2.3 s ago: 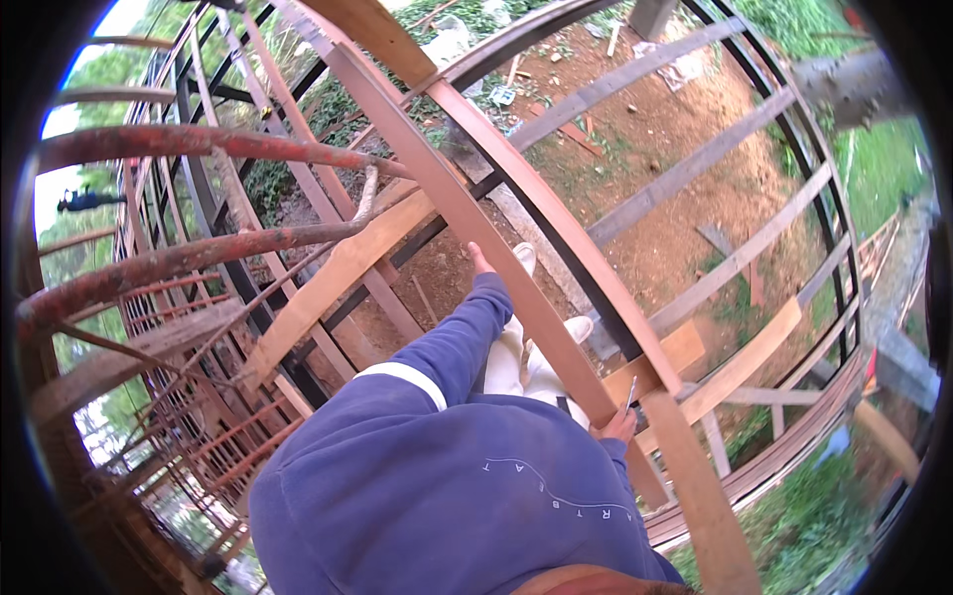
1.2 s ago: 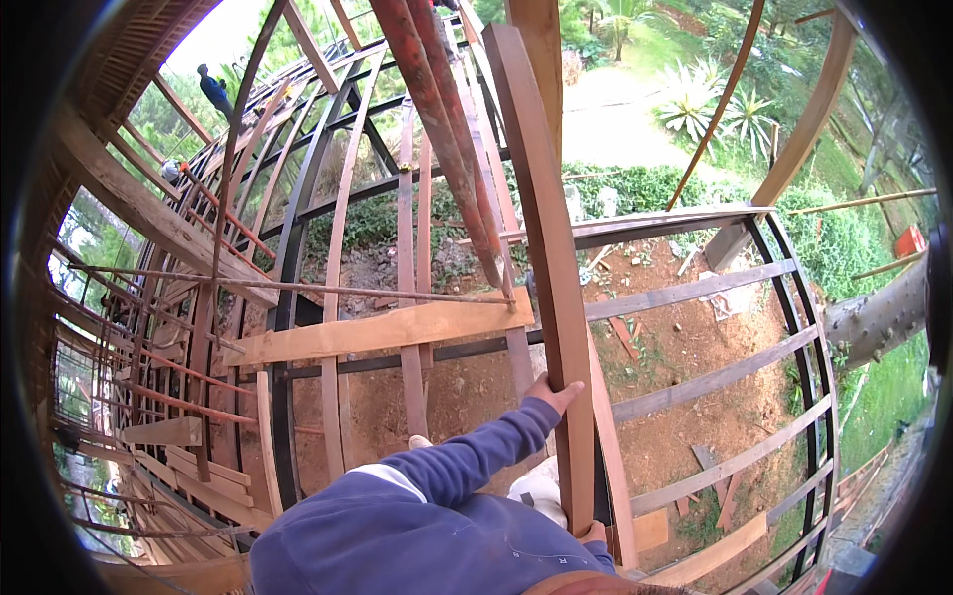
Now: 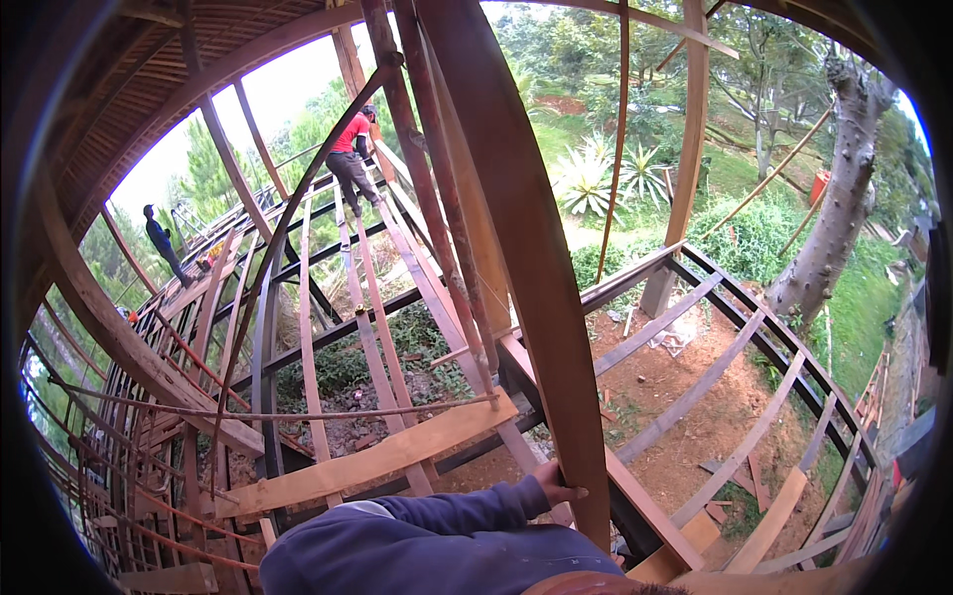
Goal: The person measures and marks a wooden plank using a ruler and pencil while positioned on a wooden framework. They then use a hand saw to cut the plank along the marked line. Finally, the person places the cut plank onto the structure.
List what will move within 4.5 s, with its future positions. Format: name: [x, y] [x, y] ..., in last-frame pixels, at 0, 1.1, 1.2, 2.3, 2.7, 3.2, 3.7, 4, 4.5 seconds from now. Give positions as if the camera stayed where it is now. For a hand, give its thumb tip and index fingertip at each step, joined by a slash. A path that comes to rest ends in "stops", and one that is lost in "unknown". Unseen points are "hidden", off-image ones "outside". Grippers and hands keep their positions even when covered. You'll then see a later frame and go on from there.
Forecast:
long reddish-brown wooden plank: [539, 253] [490, 314] [479, 320] [412, 579] [434, 556] [446, 532] [496, 509] [483, 508] [522, 464]
dark pencil: hidden [532, 352] [538, 381] [454, 533] hidden hidden hidden [479, 446] hidden
left hand: [582, 494]/[586, 473] [547, 528]/[550, 505] [544, 527]/[547, 506] [386, 577]/[390, 569] [390, 556]/[399, 553] [397, 535]/[411, 532] [396, 535]/[404, 542] [408, 505]/[406, 510] [501, 464]/[496, 466]
right hand: [594, 557]/[609, 556] [539, 393]/[537, 370] [538, 429]/[541, 403] [481, 565]/[462, 537] [489, 539]/[475, 518] [477, 523]/[467, 509] [455, 513]/[457, 510] [490, 456]/[485, 448] outside

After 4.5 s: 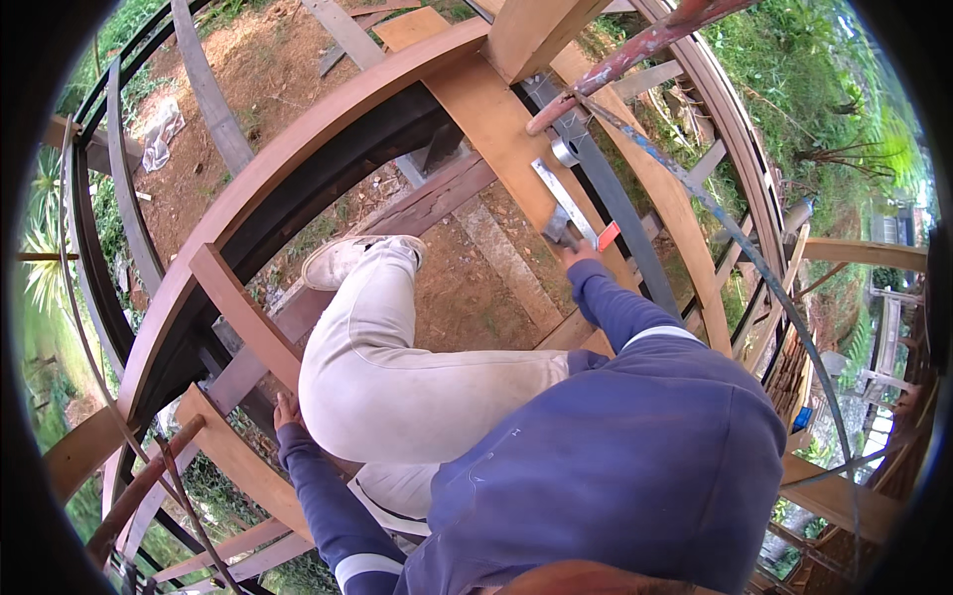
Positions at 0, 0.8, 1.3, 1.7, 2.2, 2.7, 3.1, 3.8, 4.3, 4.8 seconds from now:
long reddish-brown wooden plank: [276, 350] [314, 366] [339, 388] [331, 387] [445, 470] [450, 494] [428, 458] [416, 397] [350, 413] [387, 450]
steel try square with orange handle: [567, 204] [605, 191] [556, 150] [282, 183] [237, 231] [236, 243] [230, 242] [254, 287] [258, 263] [297, 336]
dark pencil: hidden hidden hidden [309, 191] [242, 218] [245, 229] [238, 230] [257, 273] [262, 237] [306, 303]
left hand: [280, 390]/[289, 391] [308, 365]/[304, 386] [346, 397]/[336, 419] [335, 394]/[333, 410] [324, 364]/[344, 369] [337, 424]/[342, 429] [422, 463]/[441, 470] [457, 487]/[474, 488] [303, 374]/[315, 385] [337, 359]/[333, 377]
right hand: [570, 251]/[580, 250] [597, 219]/[613, 216] [579, 183]/[583, 176] [302, 206]/[308, 199] [244, 231]/[251, 228] [247, 248]/[252, 235] [243, 247]/[247, 233] [266, 285]/[264, 277] [268, 262]/[277, 259] [303, 309]/[304, 308]

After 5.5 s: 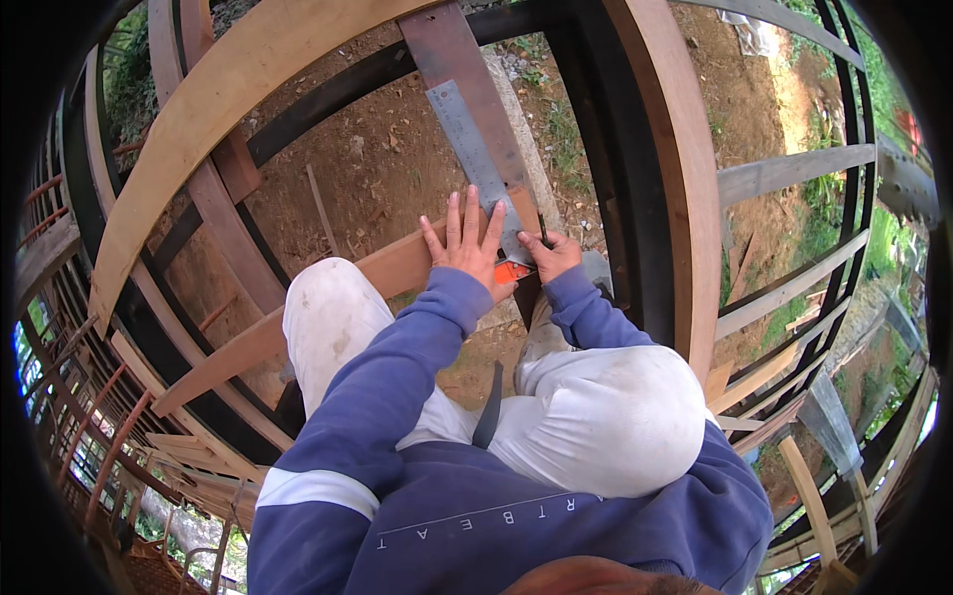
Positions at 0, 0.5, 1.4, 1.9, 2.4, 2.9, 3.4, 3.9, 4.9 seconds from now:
dark pencil: [543, 234] [545, 238] [540, 243] [540, 241] [539, 241] [540, 241] [547, 223] [533, 211] [569, 237]
right hand: [519, 238]/[517, 241] [527, 247]/[523, 249] [523, 249]/[520, 252] [523, 250]/[518, 253] [522, 250]/[519, 253] [523, 249]/[520, 251] [556, 240]/[551, 226] [551, 233]/[538, 212] [576, 262]/[571, 233]

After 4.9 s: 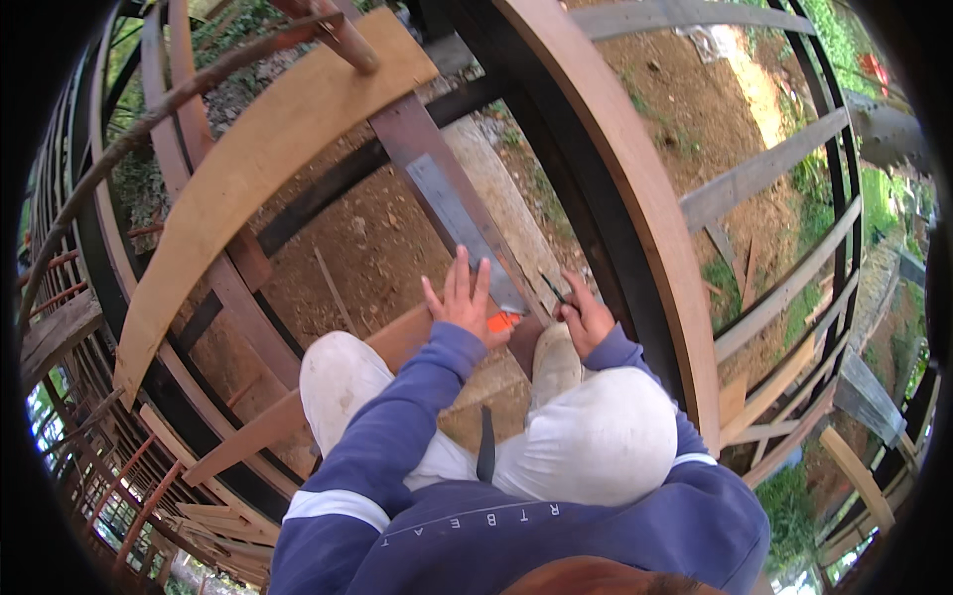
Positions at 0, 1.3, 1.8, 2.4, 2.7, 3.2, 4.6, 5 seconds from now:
long reddish-brown wooden plank: [390, 342] [452, 273] [371, 344] stops
steel try square with orange handle: [465, 235] [530, 229] [456, 212] [453, 210] [451, 212] [451, 213] hidden [459, 219]
dark pencil: [554, 290] [591, 286] [531, 272] [530, 279] [529, 280] [528, 279] [534, 302] [524, 280]
left hand: [508, 331]/[484, 259] [444, 289]/[436, 270] [489, 320]/[482, 255] [483, 319]/[482, 259] [482, 320]/[482, 259] [487, 321]/[494, 266] unknown
right hand: [564, 311]/[555, 287] [562, 294]/[557, 297] [502, 281]/[500, 286] [502, 288]/[500, 296] [501, 291]/[502, 301] [503, 287]/[504, 295] [557, 304]/[542, 291] [504, 290]/[504, 278]

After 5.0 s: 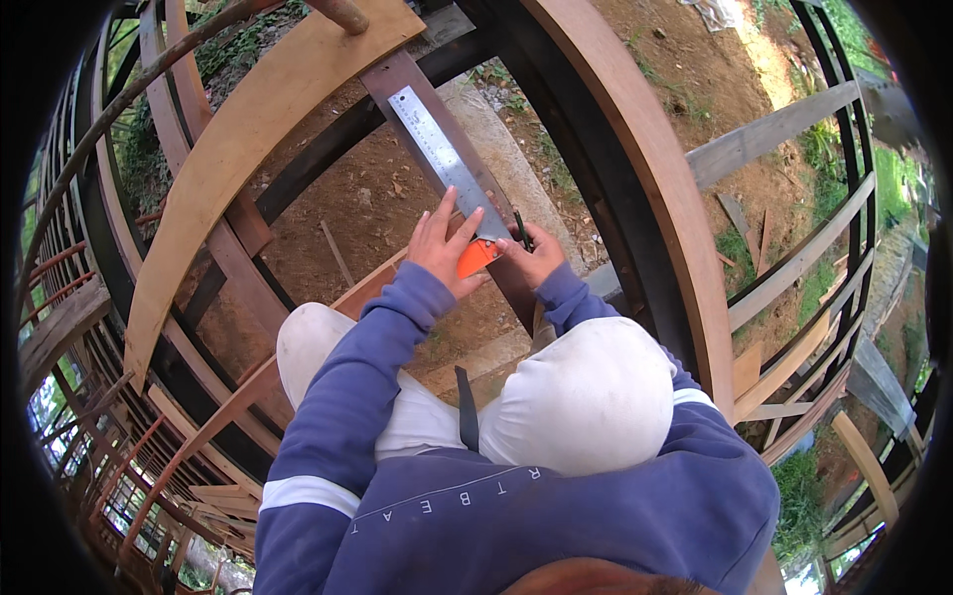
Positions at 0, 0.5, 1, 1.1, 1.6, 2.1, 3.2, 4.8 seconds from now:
long reddish-brown wooden plank: [359, 295] [442, 234] [316, 301] [423, 240] [427, 238] [324, 301] [348, 284] [348, 284]
steel try square with orange handle: [451, 168] [587, 150] [569, 148] [565, 150] [524, 168] [441, 158] [440, 150] [439, 149]
dark pencil: [523, 231] [619, 221] [609, 223] [607, 223] [576, 235] [506, 221] [511, 220] [523, 214]
left hand: [481, 277]/[480, 207] [434, 265]/[412, 234] [420, 259]/[399, 207] [422, 267]/[406, 217] [427, 267]/[416, 220] [450, 255]/[436, 183] [468, 251]/[478, 191] [470, 257]/[476, 190]
right hand: [501, 241]/[503, 230] [596, 221]/[592, 218] [588, 226]/[582, 224] [585, 229]/[578, 228] [555, 241]/[548, 243] [485, 229]/[483, 228] [488, 229]/[486, 230] [509, 229]/[522, 220]

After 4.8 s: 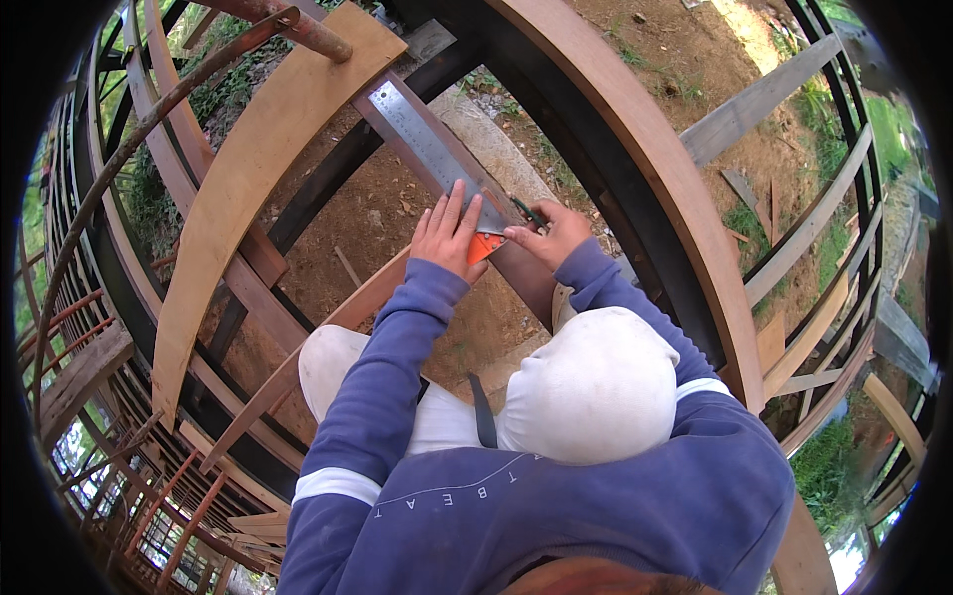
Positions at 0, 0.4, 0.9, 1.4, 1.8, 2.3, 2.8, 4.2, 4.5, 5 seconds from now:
long reddish-brown wooden plank: [365, 300] [432, 242] [373, 308] [397, 300] stops
steel try square with orange handle: [438, 159] [547, 136] [486, 183] [449, 192] [451, 190] [453, 185] stops
dark pencil: [527, 213] [595, 202] [560, 240] [518, 249] [513, 237] [516, 233] [516, 231] [518, 254] [498, 203] [547, 222]
left hand: [481, 261]/[478, 195] [437, 275]/[413, 239] [452, 290]/[421, 239] [488, 286]/[491, 223] [492, 274]/[489, 221] [492, 270]/[491, 216] unknown
right hand: [515, 229]/[527, 219] [575, 219]/[573, 215] [546, 254]/[542, 252] [501, 263]/[500, 260] [497, 257]/[497, 250] [498, 248]/[497, 247] [499, 246]/[496, 245] [544, 252]/[540, 246] [520, 221]/[516, 211] [541, 249]/[547, 236]

